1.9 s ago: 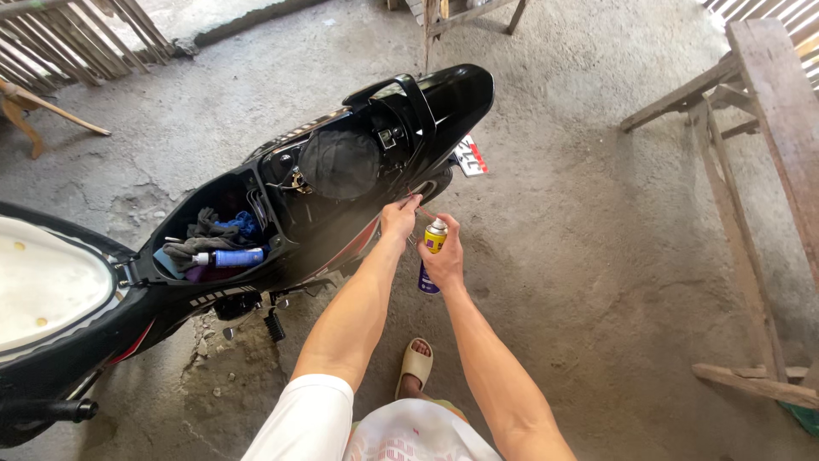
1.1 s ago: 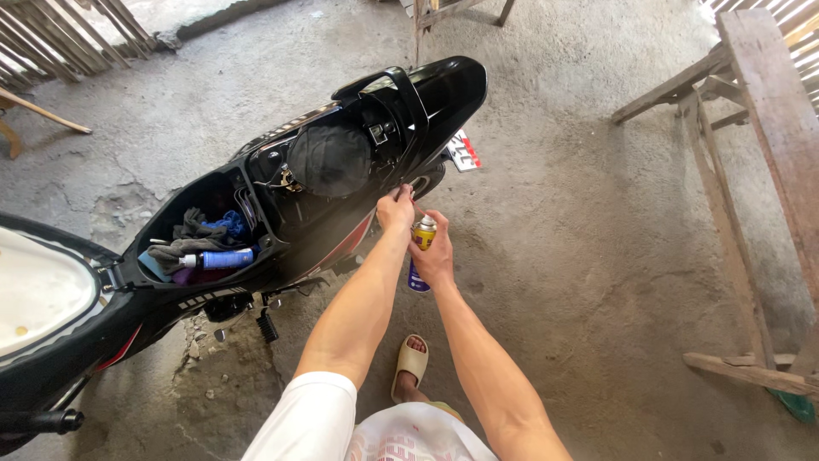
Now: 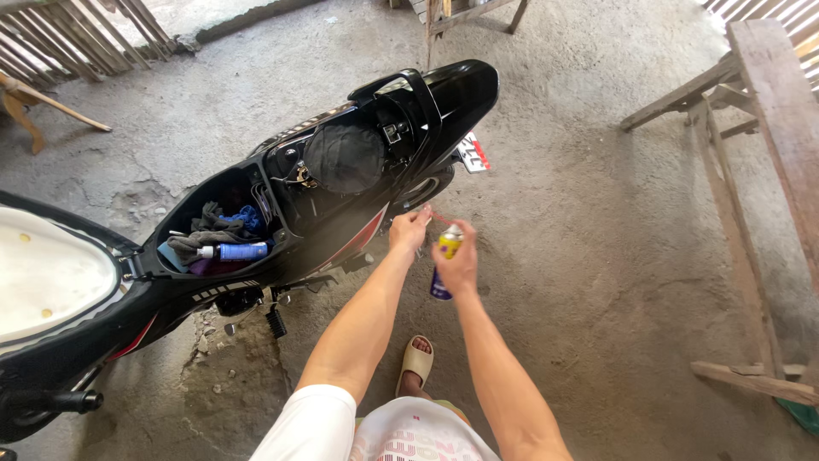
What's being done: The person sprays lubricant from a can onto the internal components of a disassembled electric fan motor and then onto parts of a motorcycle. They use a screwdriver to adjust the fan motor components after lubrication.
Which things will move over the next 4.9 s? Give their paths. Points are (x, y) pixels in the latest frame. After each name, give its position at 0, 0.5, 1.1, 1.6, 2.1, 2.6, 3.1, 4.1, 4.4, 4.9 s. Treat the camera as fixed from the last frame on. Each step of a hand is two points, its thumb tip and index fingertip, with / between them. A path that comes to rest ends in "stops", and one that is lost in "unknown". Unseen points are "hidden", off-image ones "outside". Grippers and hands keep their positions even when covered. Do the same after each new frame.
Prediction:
purple and yellow spray can: (445, 262) (481, 264) (452, 247) (452, 249) (452, 250) (451, 253) (448, 254) (544, 252) (430, 270) (362, 271)
thin red spray straw: (439, 218) (484, 224) (447, 188) (445, 192) (443, 190) hidden hidden (577, 184) (393, 212) (356, 218)
bunch of keys: (418, 251) (419, 254) hidden hidden hidden hidden hidden (427, 258) (392, 269) hidden
left hand: (429, 208)/(429, 216) (436, 214)/(439, 225) (451, 195)/(453, 197) (449, 197)/(449, 200) (448, 197)/(445, 199) (441, 187)/(438, 187) (442, 192)/(436, 195) (458, 216)/(463, 228) (401, 224)/(415, 213) (348, 199)/(358, 209)
right hand: (436, 244)/(461, 221) (472, 247)/(497, 229) (443, 231)/(467, 209) (442, 233)/(466, 210) (441, 233)/(466, 212) (440, 236)/(464, 213) (437, 239)/(459, 216) (530, 242)/(565, 218) (420, 250)/(446, 213) (344, 251)/(360, 220)

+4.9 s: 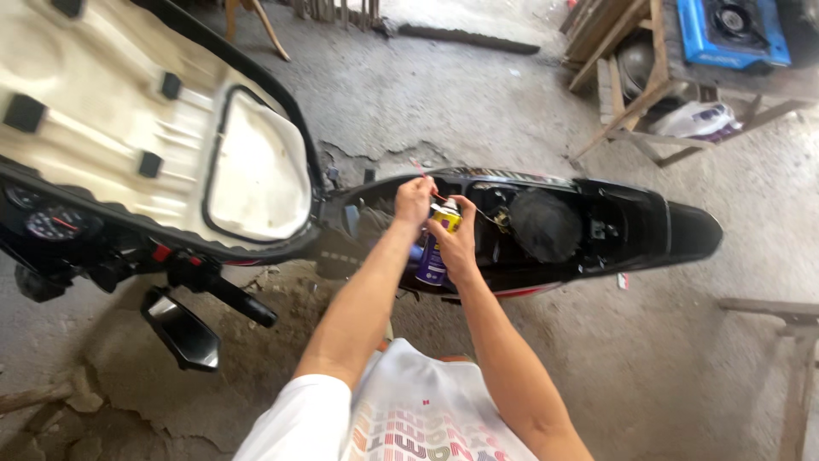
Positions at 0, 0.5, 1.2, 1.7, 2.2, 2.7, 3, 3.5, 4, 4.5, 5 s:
purple and yellow spray can: (438, 243) (464, 243) (430, 186) (407, 92) (396, 32) (365, 89) (266, 222) (269, 260) (396, 120) (375, 95) (234, 364)
thin red spray straw: (436, 195) (422, 166) (378, 107) (349, 47) (285, 33) (285, 106) (170, 264) (174, 273) (343, 72) hidden hidden
bunch of keys: hidden hidden (396, 152) (377, 139) (357, 125) (336, 111) (240, 254) (233, 275) (305, 143) (323, 153) (231, 414)
left hand: (427, 176)/(434, 189) (429, 169)/(439, 178) (386, 116)/(397, 126) (366, 56)/(369, 60) (328, 32)/(332, 50) (311, 93)/(318, 91) (204, 250)/(228, 249) (194, 263)/(194, 260) (277, 122)/(292, 125) (299, 135)/(312, 138) (201, 416)/(228, 412)
right hand: (426, 220)/(448, 196) (455, 224)/(476, 194) (403, 177)/(404, 145) (380, 88)/(381, 53) (373, 28)/(370, 3) (342, 96)/(313, 70) (253, 235)/(224, 227) (240, 280)/(215, 279) (361, 122)/(354, 106) (347, 78)/(350, 70) (196, 382)/(183, 378)

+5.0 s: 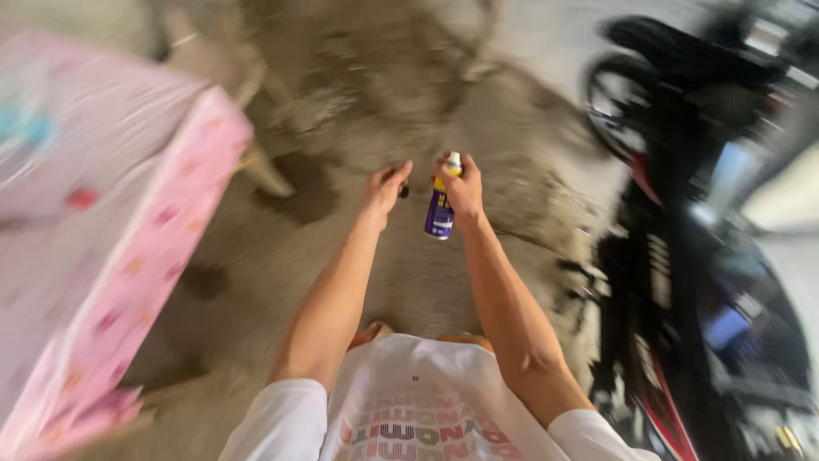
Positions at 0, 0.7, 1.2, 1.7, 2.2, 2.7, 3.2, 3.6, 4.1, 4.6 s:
purple and yellow spray can: (443, 199) (180, 207) (153, 183) (184, 204) (264, 194) (478, 200) (731, 309) (797, 338) outside outside
bunch of keys: (402, 190) hidden hidden (178, 217) (321, 205) (468, 192) (545, 207) (613, 220) (705, 237) hidden
red spray can cap: (82, 199) (82, 199) (121, 196) (159, 193) (255, 155) (514, 172) (766, 362) (806, 360) outside outside
left hand: (409, 167)/(404, 187) (138, 213)/(128, 223) (137, 219)/(126, 229) (168, 183)/(176, 204) (288, 147)/(291, 152) (483, 158)/(484, 174) (654, 261)/(639, 274) (681, 276)/(663, 281) (716, 183)/(738, 230) (722, 227)/(712, 250)
right hand: (438, 168)/(444, 158) (172, 205)/(170, 182) (150, 200)/(146, 176) (174, 213)/(170, 179) (275, 180)/(281, 132) (511, 173)/(529, 173) (764, 334)/(764, 367) (801, 370)/(777, 400) outside (753, 191)/(792, 196)

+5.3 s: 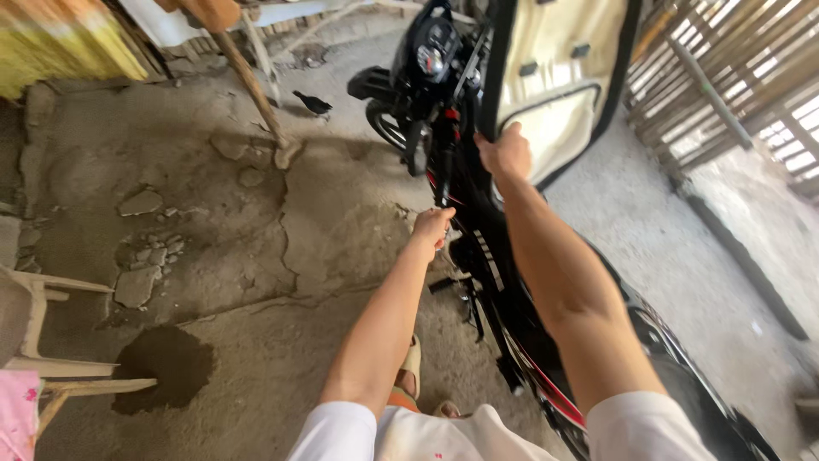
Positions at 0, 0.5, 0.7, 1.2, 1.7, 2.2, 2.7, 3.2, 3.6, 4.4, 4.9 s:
bunch of keys: hidden hidden hidden (443, 303) (259, 321) outside outside outside stops
black motorcycle seat with cream underside: (559, 77) (595, 88) (677, 123) (633, 326) (633, 326) hidden hidden hidden hidden hidden hidden
left hand: (453, 210)/(440, 224) (466, 218)/(461, 221) (462, 220)/(457, 226) (441, 263)/(456, 277) (237, 297)/(275, 301) outside outside outside outside outside outside
right hand: (478, 140)/(508, 139) (491, 167)/(505, 164) (499, 203)/(508, 214) (523, 305)/(513, 298) (322, 299)/(323, 283) outside outside outside outside outside outside

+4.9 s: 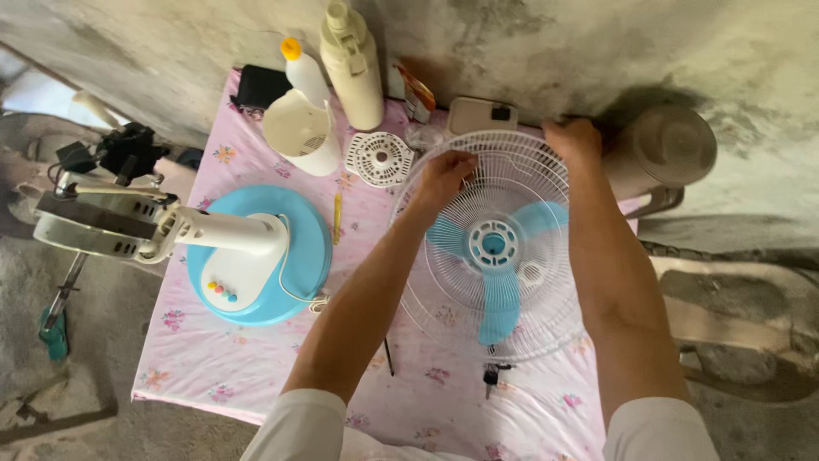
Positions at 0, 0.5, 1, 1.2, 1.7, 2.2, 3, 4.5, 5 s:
brown rag: (572, 128) (519, 110) (502, 121) (494, 147) (523, 123) (609, 86) stops
fan motor on white and blue stand: (186, 230) (186, 230) (186, 230) (186, 230) (186, 230) (186, 230) (251, 205) (254, 194) (258, 187)
left hand: (471, 164)/(475, 163) (492, 109)/(496, 110) (482, 144)/(478, 137) (499, 144)/(493, 130) (522, 106)/(512, 106) (420, 143)/(410, 148) (184, 265)/(75, 183) (163, 233)/(173, 190) (175, 223)/(173, 187)
right hand: (544, 123)/(561, 137) (527, 131)/(514, 120) (493, 154)/(487, 128) (503, 138)/(503, 136) (543, 92)/(549, 93) (539, 65)/(556, 39) (150, 226)/(163, 174) (181, 209)/(212, 231) (197, 198)/(226, 239)

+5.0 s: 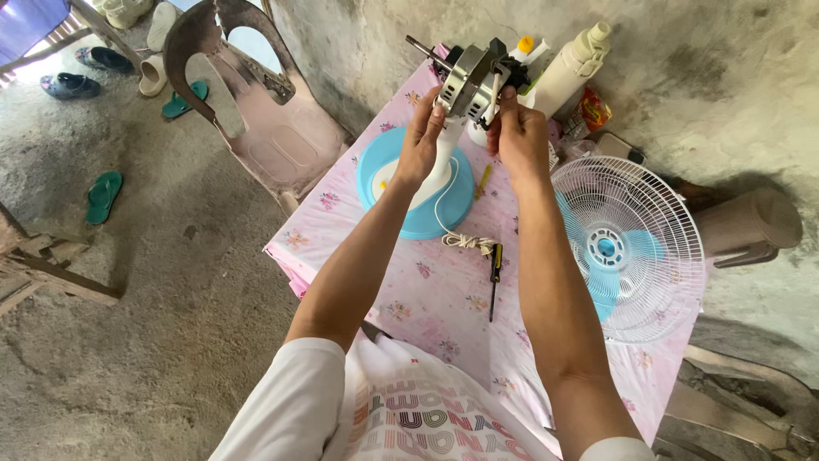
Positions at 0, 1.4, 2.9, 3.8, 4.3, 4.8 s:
fan motor on white and blue stand: (450, 128) (439, 141) (444, 136) (443, 139) (442, 140) (449, 139)
left hand: (438, 110)/(442, 88) (440, 64)/(446, 79) (440, 93)/(446, 77) (422, 95)/(439, 82) (422, 94)/(439, 81) (479, 115)/(445, 72)
right hand: (508, 90)/(492, 130) (464, 114)/(449, 139) (482, 120)/(488, 132) (558, 90)/(547, 85) (497, 133)/(509, 98) (498, 120)/(504, 97)

